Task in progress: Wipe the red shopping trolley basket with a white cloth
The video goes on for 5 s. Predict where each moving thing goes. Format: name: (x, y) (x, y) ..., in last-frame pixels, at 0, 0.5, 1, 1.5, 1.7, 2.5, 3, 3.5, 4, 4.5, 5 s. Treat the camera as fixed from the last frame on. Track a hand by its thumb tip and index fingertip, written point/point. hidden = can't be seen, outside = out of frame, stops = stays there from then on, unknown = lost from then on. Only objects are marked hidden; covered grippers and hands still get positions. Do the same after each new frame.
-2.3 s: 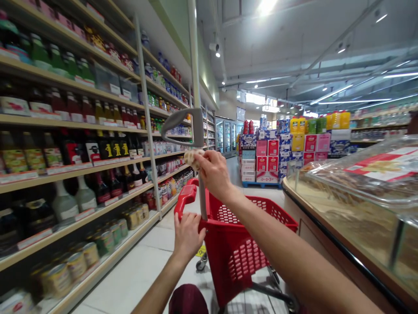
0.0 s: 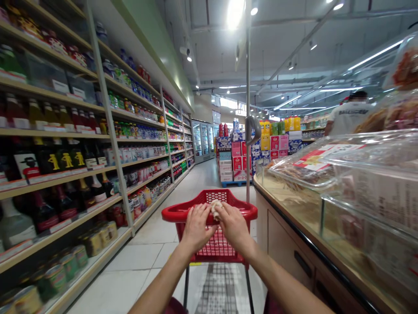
white cloth: (216, 208) (238, 204) (237, 206) (216, 207) (193, 209) (174, 210) (183, 209) (199, 207) (213, 209) (217, 209) (207, 211)
left hand: (213, 226)/(211, 209) (207, 232)/(210, 213) (209, 233)/(212, 215) (212, 216)/(216, 206) (200, 213)/(203, 206) (185, 220)/(188, 207) (194, 218)/(197, 207) (206, 216)/(208, 208) (216, 220)/(218, 209) (216, 221)/(219, 210) (205, 224)/(210, 212)
right hand: (228, 216)/(221, 208) (236, 213)/(231, 206) (236, 210)/(231, 205) (230, 210)/(231, 195) (232, 209)/(233, 195) (232, 219)/(230, 205) (232, 220)/(231, 206) (232, 221)/(230, 206) (233, 221)/(232, 206) (234, 220)/(232, 206) (237, 220)/(235, 205)

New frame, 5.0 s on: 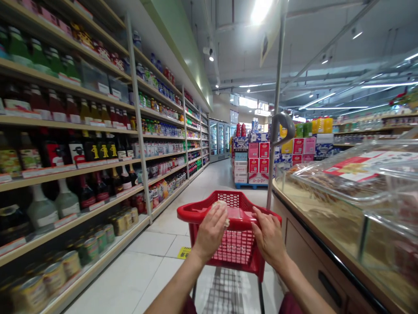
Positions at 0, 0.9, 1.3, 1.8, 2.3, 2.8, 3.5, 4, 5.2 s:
white cloth: (223, 209) (217, 207) (233, 210) (218, 207) (203, 207) (214, 207) (207, 207) (199, 207) (214, 205)
left hand: (220, 223)/(226, 210) (217, 220)/(222, 209) (232, 223)/(237, 211) (226, 219)/(229, 208) (217, 218)/(220, 206) (222, 222)/(226, 209) (213, 222)/(218, 209) (212, 221)/(216, 208) (227, 220)/(231, 208)

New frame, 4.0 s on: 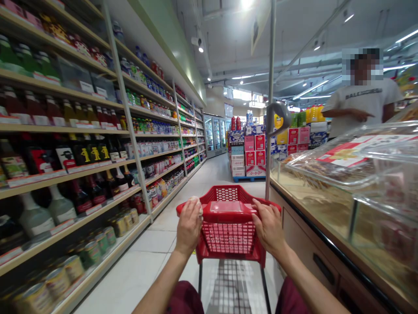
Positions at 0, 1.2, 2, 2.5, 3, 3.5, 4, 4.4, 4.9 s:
white cloth: (195, 203) (210, 201) (196, 203) (206, 202) (219, 204) (225, 203) (236, 207) (232, 213) (256, 209)
left hand: (209, 216)/(212, 203) (224, 214)/(227, 202) (209, 216)/(212, 203) (214, 217)/(217, 204) (218, 219)/(222, 206) (225, 217)/(230, 205) (238, 219)/(231, 194) (220, 228)/(217, 205) (216, 223)/(216, 204)
right hand: (255, 215)/(253, 200) (256, 215)/(253, 200) (256, 216)/(253, 201) (256, 216)/(253, 202) (256, 216)/(253, 202) (258, 216)/(255, 202) (255, 210)/(253, 195) (237, 214)/(231, 203) (260, 204)/(253, 199)

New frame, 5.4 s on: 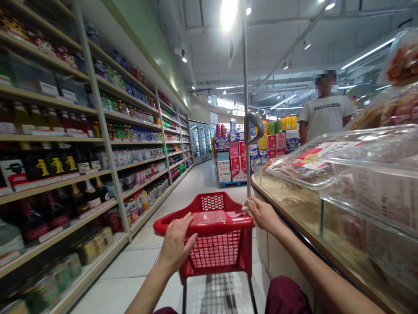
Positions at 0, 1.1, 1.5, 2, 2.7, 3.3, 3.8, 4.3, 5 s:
red shopping trolley: (212, 235) (214, 234) (215, 232) (210, 233) (205, 243) (206, 243) (206, 242) (208, 240) (209, 240)
white cloth: (247, 207) (220, 214) (234, 202) (224, 211) (254, 215) (229, 229) (259, 204) (259, 203) (258, 207)
left hand: (193, 233)/(194, 216) (209, 231)/(205, 216) (199, 233)/(192, 227) (208, 235)/(203, 225) (217, 243)/(210, 232) (210, 255)/(213, 239) (210, 255)/(212, 235) (207, 263)/(210, 238) (208, 262)/(211, 237)
right hand: (246, 208)/(241, 204) (228, 219)/(220, 210) (234, 207)/(228, 201) (229, 214)/(221, 207) (257, 219)/(251, 209) (242, 226)/(232, 220) (261, 214)/(252, 205) (260, 216)/(250, 206) (265, 214)/(254, 204)

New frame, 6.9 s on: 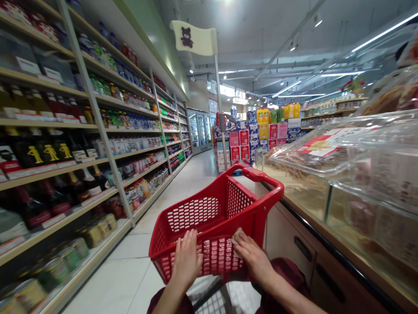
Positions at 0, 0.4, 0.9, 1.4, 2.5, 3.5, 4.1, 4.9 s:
white cloth: (237, 235) (216, 243) (173, 264) (196, 235) (236, 216) (265, 215) (272, 181) (264, 185)
left hand: (195, 254)/(196, 231) (176, 265)/(175, 240) (149, 279)/(159, 250) (169, 269)/(178, 242) (205, 250)/(209, 227) (206, 250)/(211, 226) (207, 252)/(212, 227) (207, 254)/(212, 228)
right hand: (240, 242)/(231, 236) (215, 256)/(208, 252) (170, 283)/(165, 278) (198, 264)/(190, 258) (242, 238)/(233, 229) (274, 220)/(262, 210) (268, 189)/(261, 184) (262, 196)/(254, 189)

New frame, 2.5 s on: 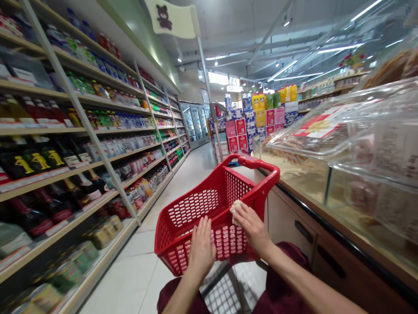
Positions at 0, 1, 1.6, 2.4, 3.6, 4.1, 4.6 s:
white cloth: (236, 209) (264, 206) (270, 171) (262, 176) (244, 189) (231, 202) (222, 210)
left hand: (207, 246)/(210, 222) (207, 246)/(211, 222) (209, 248)/(212, 223) (210, 250)/(213, 223) (218, 250)/(218, 221) (218, 251)/(218, 222) (207, 253)/(206, 226)
right hand: (243, 231)/(233, 223) (274, 210)/(261, 202) (266, 180)/(259, 176) (261, 187)/(252, 181) (245, 200)/(237, 195) (236, 208)/(229, 204) (231, 212)/(224, 208)

